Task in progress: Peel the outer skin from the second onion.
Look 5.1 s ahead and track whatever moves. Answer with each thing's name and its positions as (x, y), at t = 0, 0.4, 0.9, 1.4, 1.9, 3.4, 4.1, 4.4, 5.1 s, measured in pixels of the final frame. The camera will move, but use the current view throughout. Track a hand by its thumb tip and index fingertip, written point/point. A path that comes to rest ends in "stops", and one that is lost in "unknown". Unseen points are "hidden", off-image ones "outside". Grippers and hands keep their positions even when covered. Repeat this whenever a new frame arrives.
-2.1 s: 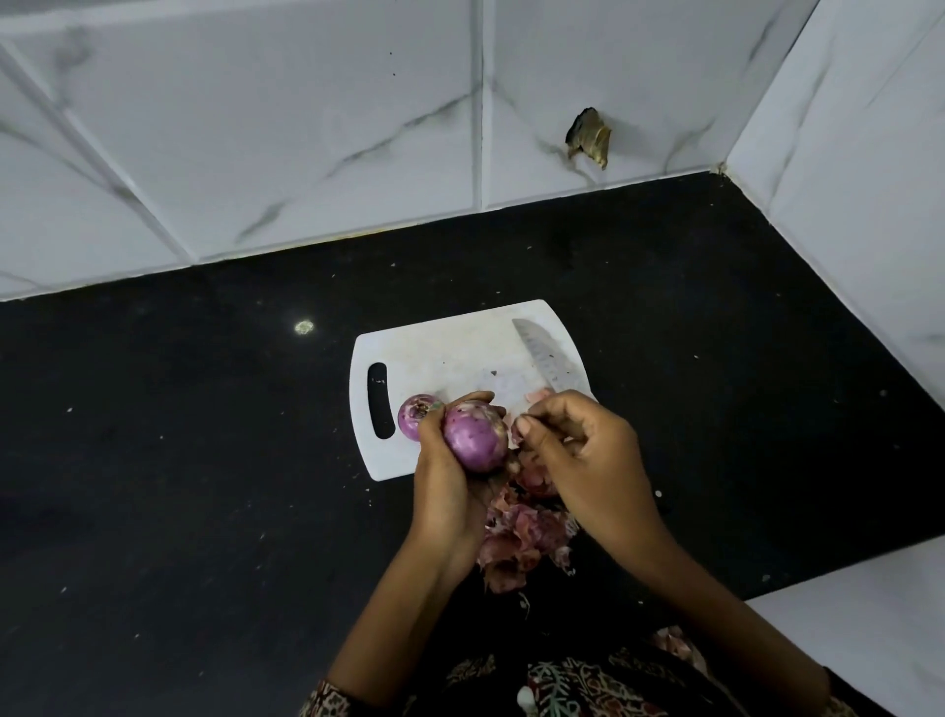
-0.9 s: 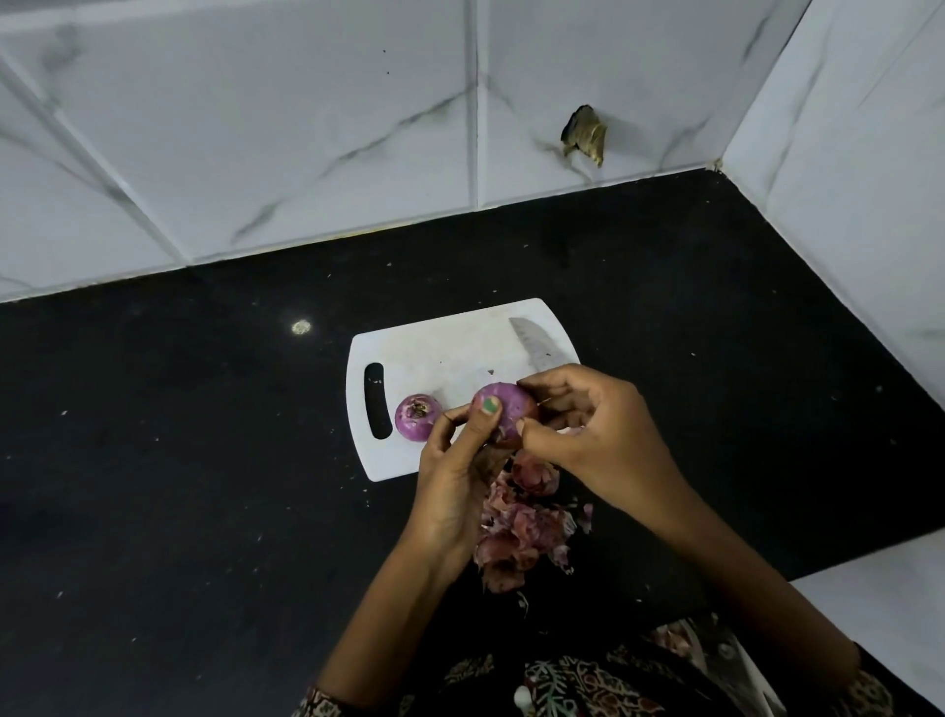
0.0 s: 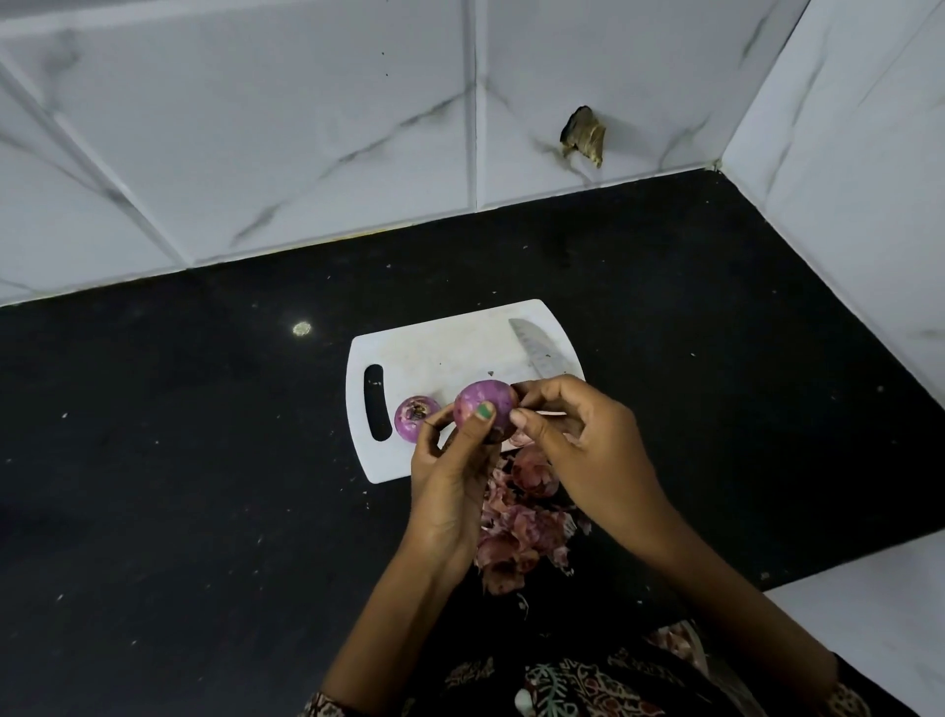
large red onion: (486, 409) (500, 424) (489, 422) (485, 420) (483, 420) (496, 426) (489, 427) (480, 433) (476, 430)
left hand: (494, 403)/(481, 390) (479, 412)/(515, 408) (485, 415)/(506, 405) (479, 415)/(494, 406) (463, 410)/(503, 412) (478, 415)/(515, 426) (471, 411)/(513, 421) (459, 415)/(501, 412) (458, 417)/(512, 426)
right hand: (511, 412)/(513, 408) (561, 402)/(550, 397) (504, 436)/(512, 414) (501, 430)/(511, 409) (563, 425)/(558, 418) (506, 443)/(504, 413) (507, 426)/(512, 412) (496, 431)/(501, 427) (491, 439)/(501, 438)

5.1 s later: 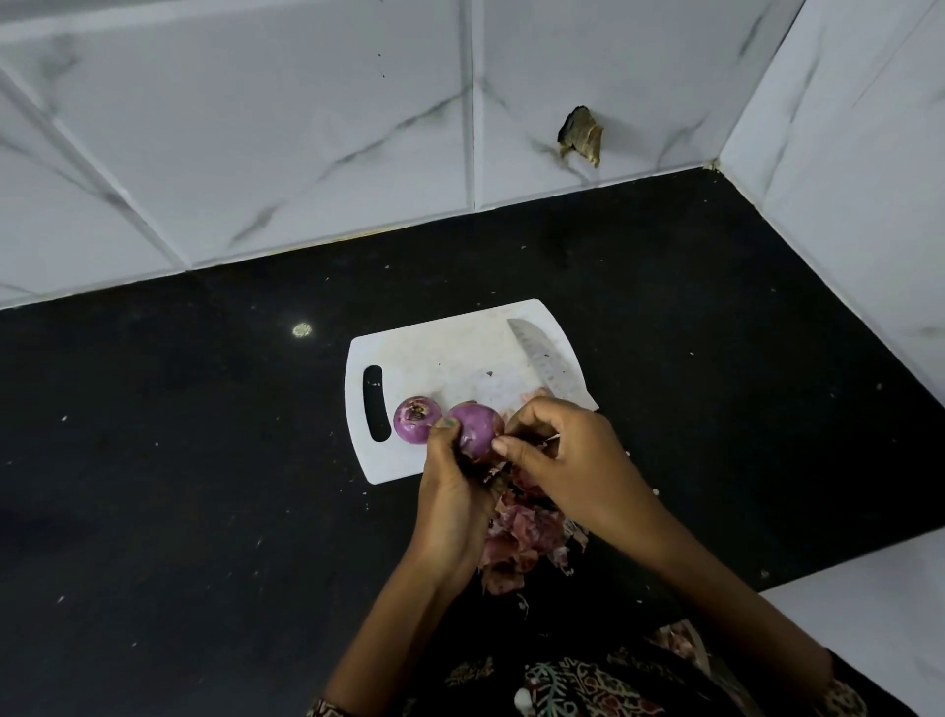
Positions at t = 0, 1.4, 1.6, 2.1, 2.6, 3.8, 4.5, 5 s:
large red onion: (474, 430) (465, 441) (452, 434) (479, 412) (488, 422) (480, 424) (470, 422) (480, 420)
left hand: (456, 417)/(510, 426) (435, 420)/(503, 434) (427, 420)/(480, 427) (452, 406)/(508, 405) (475, 413)/(502, 418) (470, 419)/(497, 412) (438, 408)/(510, 418) (456, 395)/(491, 397)
right hand: (489, 439)/(498, 438) (525, 417)/(515, 414) (536, 423)/(559, 463) (481, 427)/(487, 388) (491, 441)/(497, 412) (512, 401)/(521, 409) (493, 414)/(494, 402) (476, 440)/(485, 400)

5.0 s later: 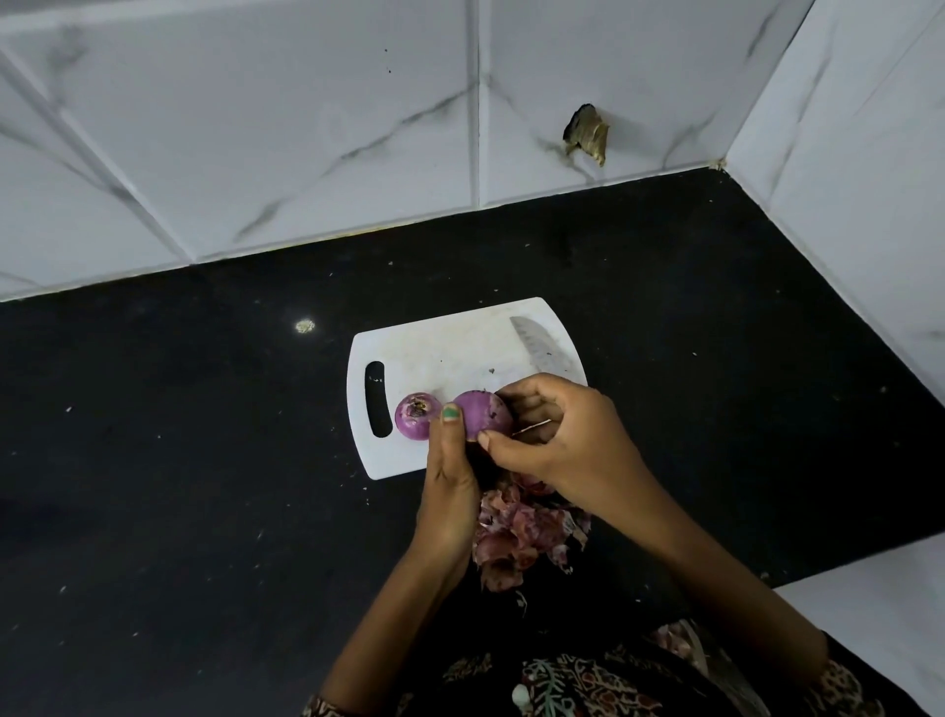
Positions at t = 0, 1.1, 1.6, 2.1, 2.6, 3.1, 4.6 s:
large red onion: (481, 417) (472, 417) (463, 422) (479, 431) (488, 438) (477, 437) (478, 442)
left hand: (459, 391)/(493, 394) (447, 403)/(497, 405) (437, 402)/(498, 414) (465, 404)/(501, 406) (466, 404)/(502, 419) (460, 418)/(500, 420) (450, 412)/(500, 412)
right hand: (478, 436)/(487, 397) (487, 416)/(506, 421) (509, 409)/(514, 416) (486, 427)/(487, 398) (519, 414)/(504, 408) (545, 408)/(530, 405) (510, 401)/(510, 417)

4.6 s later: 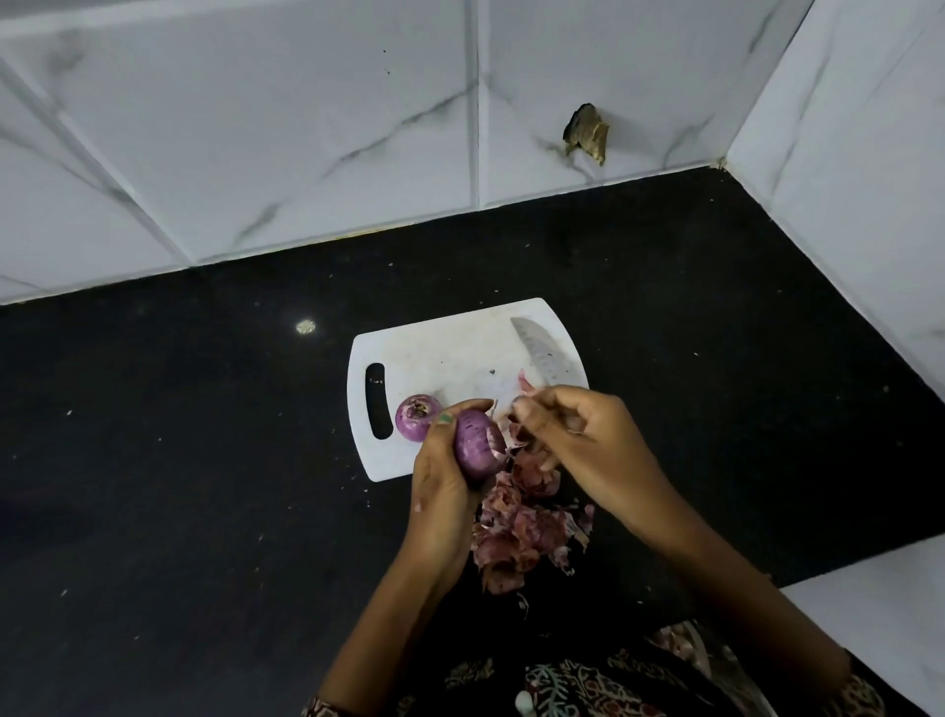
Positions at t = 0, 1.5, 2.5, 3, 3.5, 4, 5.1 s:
large red onion: (478, 444) (474, 434) (477, 442) (477, 427) (470, 426) (471, 427) (504, 406)
left hand: (450, 414)/(500, 414) (447, 395)/(490, 406) (458, 405)/(497, 412) (455, 393)/(487, 396) (452, 387)/(481, 393) (449, 388)/(485, 399) (486, 393)/(524, 401)
right hand: (510, 403)/(510, 419) (475, 448)/(489, 414) (482, 453)/(485, 416) (478, 451)/(479, 410) (492, 451)/(502, 444) (485, 444)/(483, 420) (536, 391)/(529, 379)

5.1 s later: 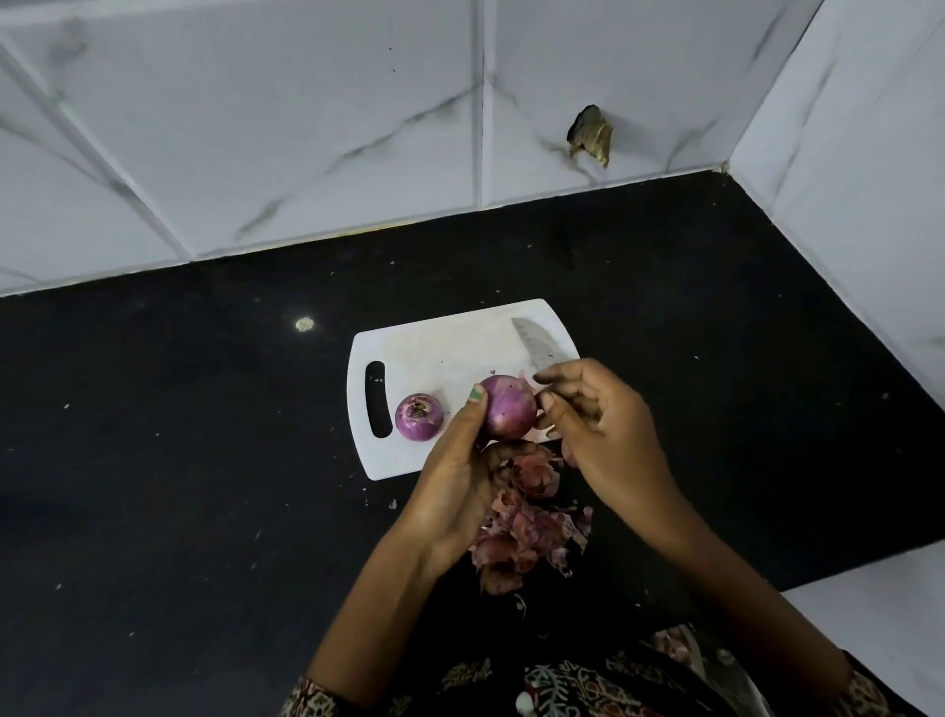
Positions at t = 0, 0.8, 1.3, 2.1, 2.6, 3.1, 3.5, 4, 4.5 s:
large red onion: (506, 407) (501, 422) (500, 426) (491, 416) (496, 423) (489, 422) (485, 418) stops
left hand: (489, 393)/(526, 402) (513, 421)/(504, 394) (502, 430)/(501, 403) (469, 411)/(498, 409) (483, 416)/(500, 417) (481, 416)/(490, 411) (482, 412)/(483, 402) (479, 417)/(483, 400) (471, 419)/(480, 404)
right hand: (538, 392)/(532, 380) (511, 436)/(520, 406) (538, 401)/(529, 404) (523, 410)/(520, 398) (500, 440)/(505, 394) (495, 437)/(506, 397) (514, 409)/(522, 410) (539, 394)/(541, 399) (542, 400)/(543, 405)

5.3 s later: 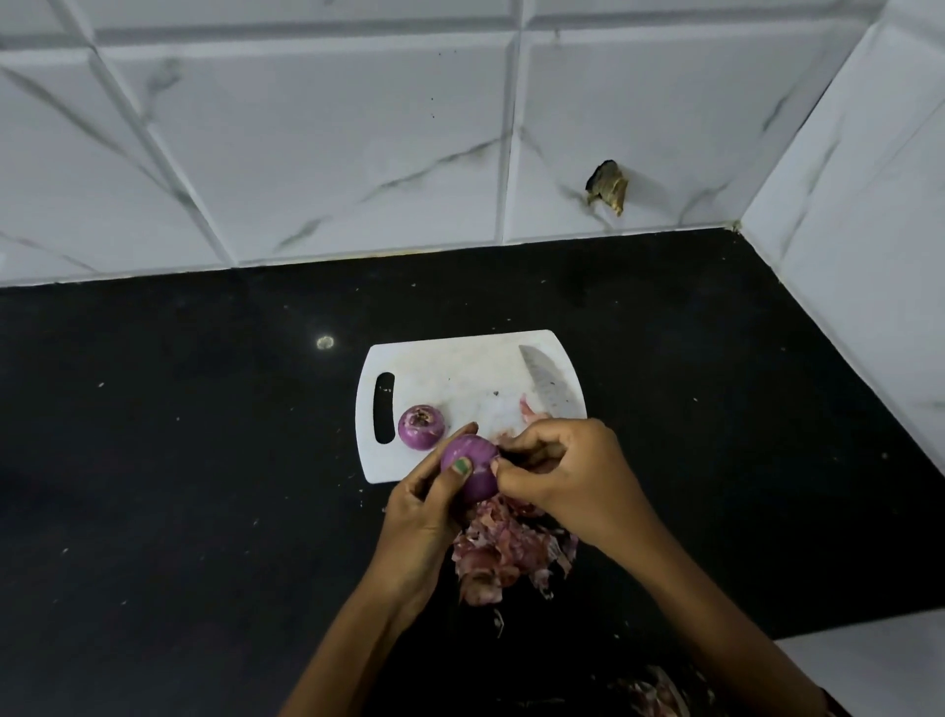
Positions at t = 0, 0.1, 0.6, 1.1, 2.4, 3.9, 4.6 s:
large red onion: (471, 467) (472, 475) (462, 479) (453, 478) (502, 451) (479, 480) (470, 456)
left hand: (471, 461)/(483, 432) (472, 464)/(487, 438) (454, 471)/(475, 457) (429, 463)/(482, 486) (483, 433)/(508, 446) (473, 418)/(523, 441) (473, 403)/(504, 442)
right hand: (490, 465)/(491, 461) (502, 464)/(503, 474) (495, 458)/(492, 458) (509, 463)/(524, 513) (505, 474)/(515, 431) (473, 505)/(483, 456) (487, 455)/(493, 444)

